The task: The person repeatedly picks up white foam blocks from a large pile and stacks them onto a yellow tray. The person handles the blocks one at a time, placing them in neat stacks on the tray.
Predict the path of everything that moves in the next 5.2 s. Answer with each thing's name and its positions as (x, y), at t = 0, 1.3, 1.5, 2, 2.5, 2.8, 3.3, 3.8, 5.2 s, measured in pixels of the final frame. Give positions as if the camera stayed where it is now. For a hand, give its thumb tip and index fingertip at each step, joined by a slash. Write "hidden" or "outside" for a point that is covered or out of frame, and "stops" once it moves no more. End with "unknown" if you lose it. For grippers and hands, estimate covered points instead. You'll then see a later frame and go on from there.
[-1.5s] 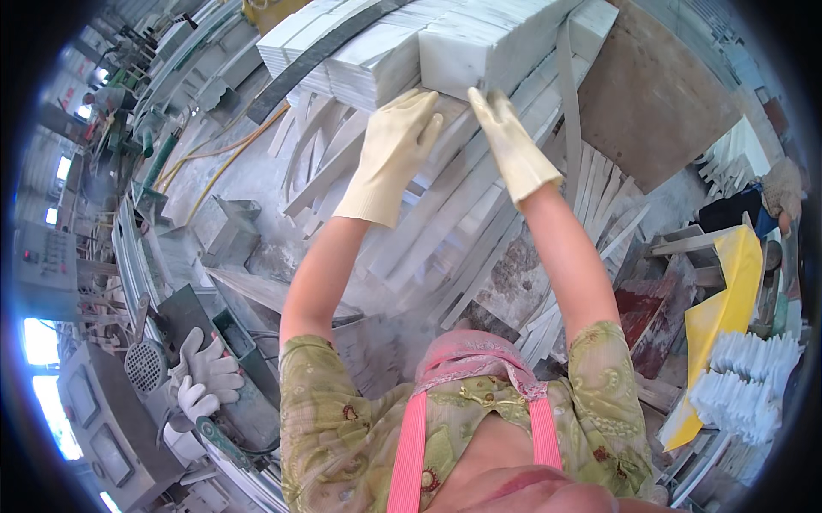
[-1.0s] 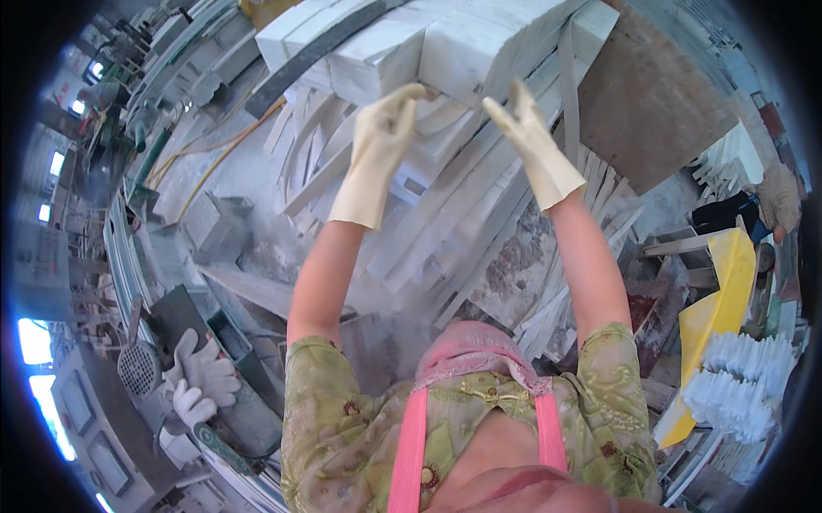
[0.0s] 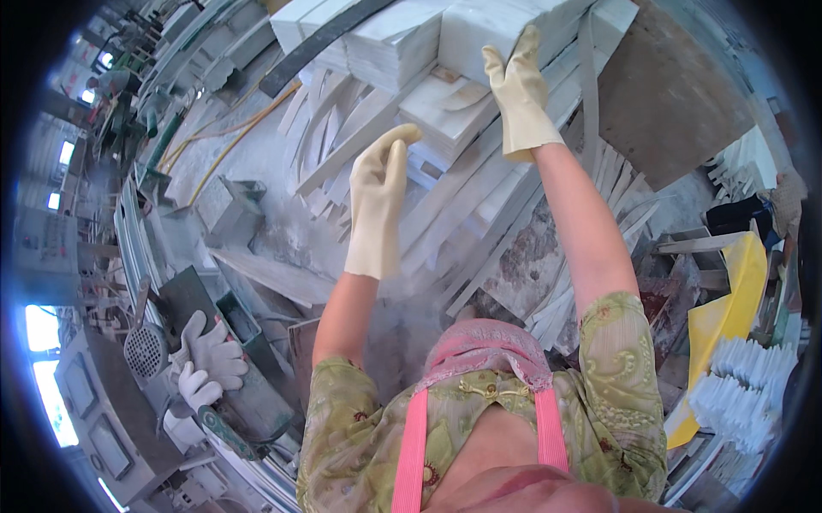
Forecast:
stack of white square marble tiles: hidden hidden hidden outside outside outside (666, 509) (668, 503) (681, 408)
left hand: (399, 143)/(411, 133) (605, 462)/(614, 437) (607, 494)/(608, 477) (621, 503)/(619, 497) (657, 496)/(654, 493) (676, 475)/(673, 469) (676, 489)/(673, 483) (675, 483)/(671, 474) (679, 412)/(676, 401)
right hand: (481, 48)/(530, 32) (597, 447)/(591, 436) (606, 478)/(601, 473) (610, 503)/(605, 498) outside/(619, 512) outside (649, 511)/(663, 508) (655, 501)/(670, 499) (676, 479)/(684, 472)

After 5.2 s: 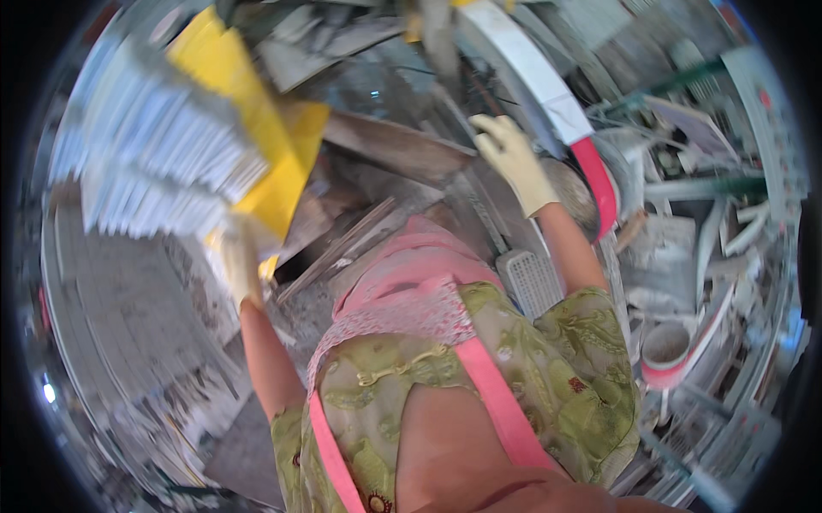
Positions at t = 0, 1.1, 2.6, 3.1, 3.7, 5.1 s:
stack of white square marble tiles: (231, 231) (235, 244) (249, 236) (251, 239) (241, 238) (236, 235)
small bunch of white marble tiles: hidden hidden (544, 88) (528, 65) (503, 41) (273, 209)
left hand: (244, 227)/(237, 229) (236, 216)/(255, 228) (250, 225)/(233, 232) (246, 234)/(230, 238) (251, 233)/(234, 235) (246, 212)/(257, 225)
right hand: (481, 146)/(479, 121) (541, 91)/(538, 69) (547, 94)/(550, 71) (526, 75)/(528, 50) (513, 68)/(494, 32) (270, 223)/(266, 194)

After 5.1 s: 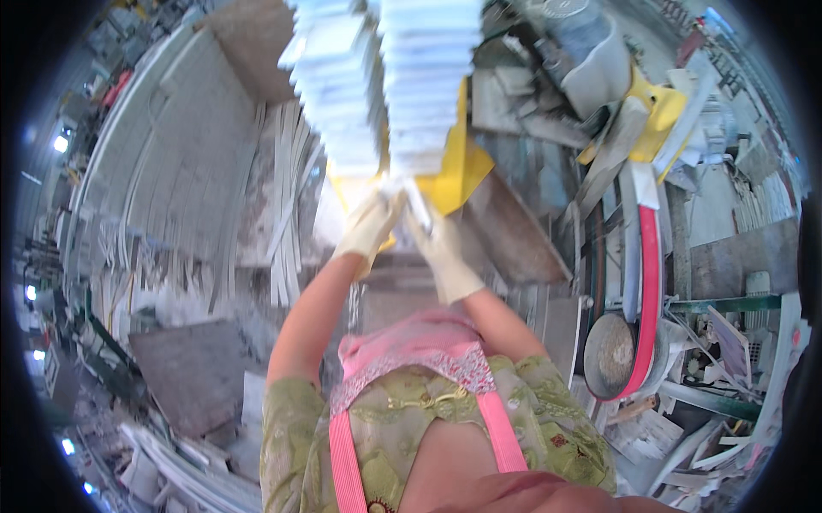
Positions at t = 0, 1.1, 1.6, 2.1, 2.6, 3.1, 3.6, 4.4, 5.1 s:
stack of white square marble tiles: (383, 199) (382, 203) (394, 203) (389, 209) (381, 209) (382, 208) (390, 201) (353, 214) (339, 220)
small bunch of white marble tiles: hidden hidden hidden hidden hidden hidden hidden (638, 217) (643, 239)
left hand: (407, 190)/(396, 206) (418, 214)/(365, 188) (399, 226)/(392, 172) (406, 228)/(347, 210) (399, 224)/(361, 197) (382, 234)/(343, 184) (390, 222)/(357, 171) (364, 219)/(324, 207) (347, 226)/(310, 210)
right hand: (407, 213)/(418, 189) (396, 253)/(407, 212) (404, 191)/(401, 169) (399, 191)/(390, 177) (397, 182)/(391, 174) (402, 178)/(392, 175) (415, 177)/(398, 182) (640, 207)/(648, 206) (621, 191)/(636, 180)

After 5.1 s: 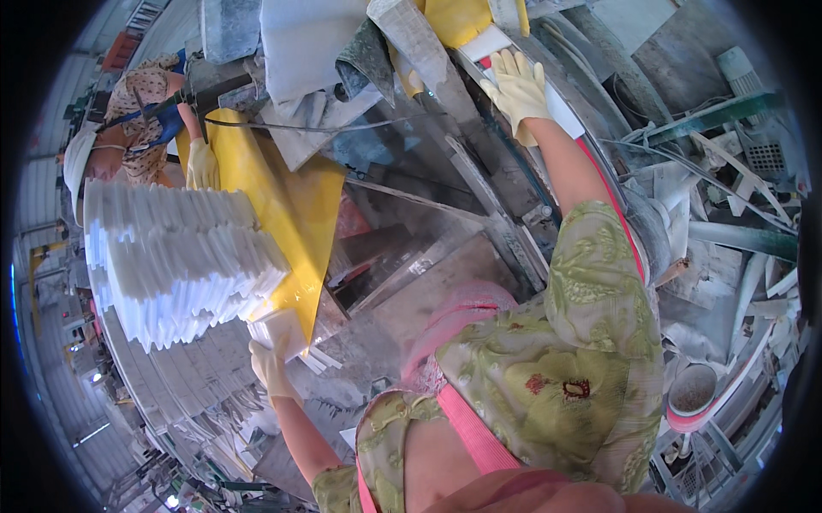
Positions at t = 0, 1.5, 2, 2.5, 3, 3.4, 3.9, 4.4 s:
stack of white square marble tiles: (279, 332) (276, 321) (280, 314) (278, 317) (284, 316) (289, 319) (288, 326) (283, 320)
small bunch of white marble tiles: (555, 113) (568, 150) (432, 195) (289, 293) hidden hidden hidden hidden
left hand: (284, 336)/(259, 341) (284, 320)/(260, 325) (291, 315)/(273, 323) (273, 338)/(270, 324) (275, 347)/(277, 330) (278, 346)/(279, 334) (279, 344)/(280, 339) (306, 330)/(267, 334)
right hand: (486, 82)/(496, 54) (582, 163)/(566, 130) (430, 206)/(424, 190) (280, 315)/(286, 281) (264, 274)/(268, 280) (261, 289)/(270, 295) (247, 319)/(267, 307) (265, 315)/(266, 300)

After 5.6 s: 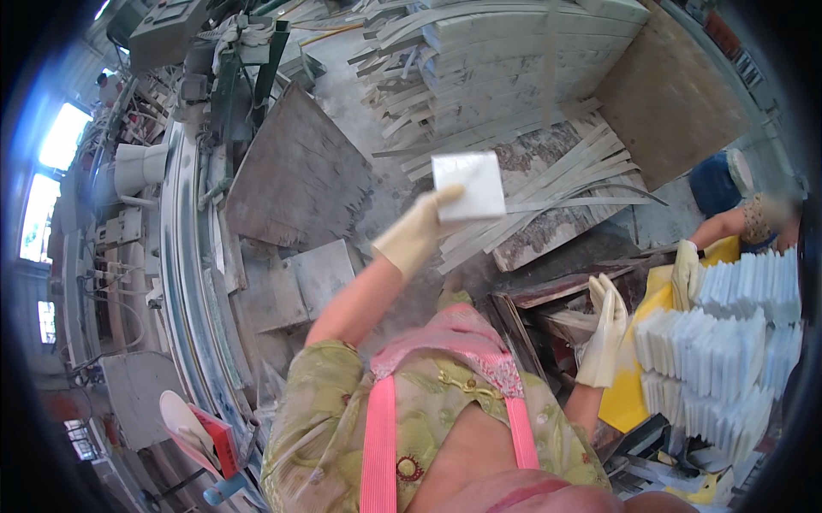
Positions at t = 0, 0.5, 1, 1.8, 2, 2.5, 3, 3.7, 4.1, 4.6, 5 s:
stack of white square marble tiles: (467, 187) outside outside outside outside outside outside outside stops
left hand: (459, 186)/(465, 184) outside outside outside outside outside (396, 9)/(402, 5) outside outside outside outside
right hand: (612, 289)/(602, 275) (570, 173)/(560, 169) (531, 100)/(526, 103) outside outside outside outside outside outside outside outside

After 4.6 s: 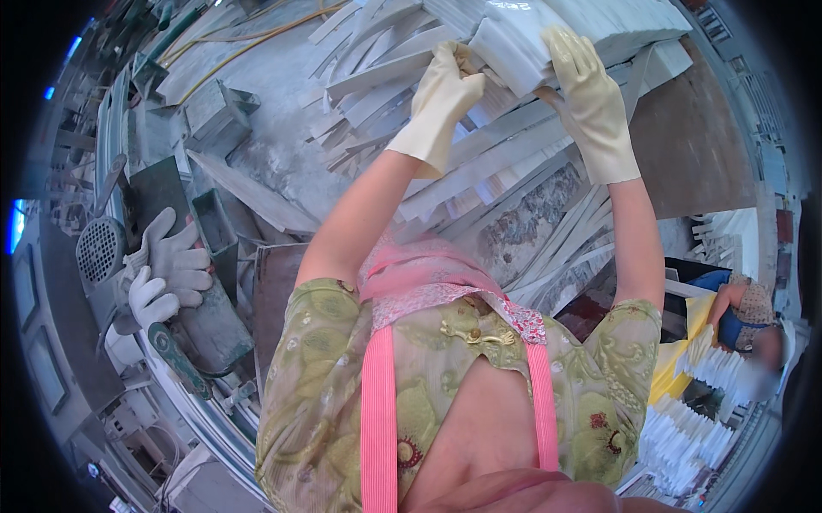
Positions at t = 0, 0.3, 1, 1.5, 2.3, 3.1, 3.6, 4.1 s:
stack of white square marble tiles: (516, 50) (513, 49) (515, 52) (520, 43) (546, 42) (530, 38) stops
left hand: (471, 74)/(458, 56) (451, 76)/(449, 65) (441, 72)/(448, 104) (456, 75)/(445, 106) (541, 30)/outside outside (496, 7)/(477, 21) outside
right hand: (545, 83)/(547, 35) (548, 82)/(541, 38) (554, 80)/(538, 36) (526, 87)/(544, 40) (584, 62)/(588, 39) (622, 67)/(628, 58) (596, 52)/(593, 49) (598, 49)/(591, 48)

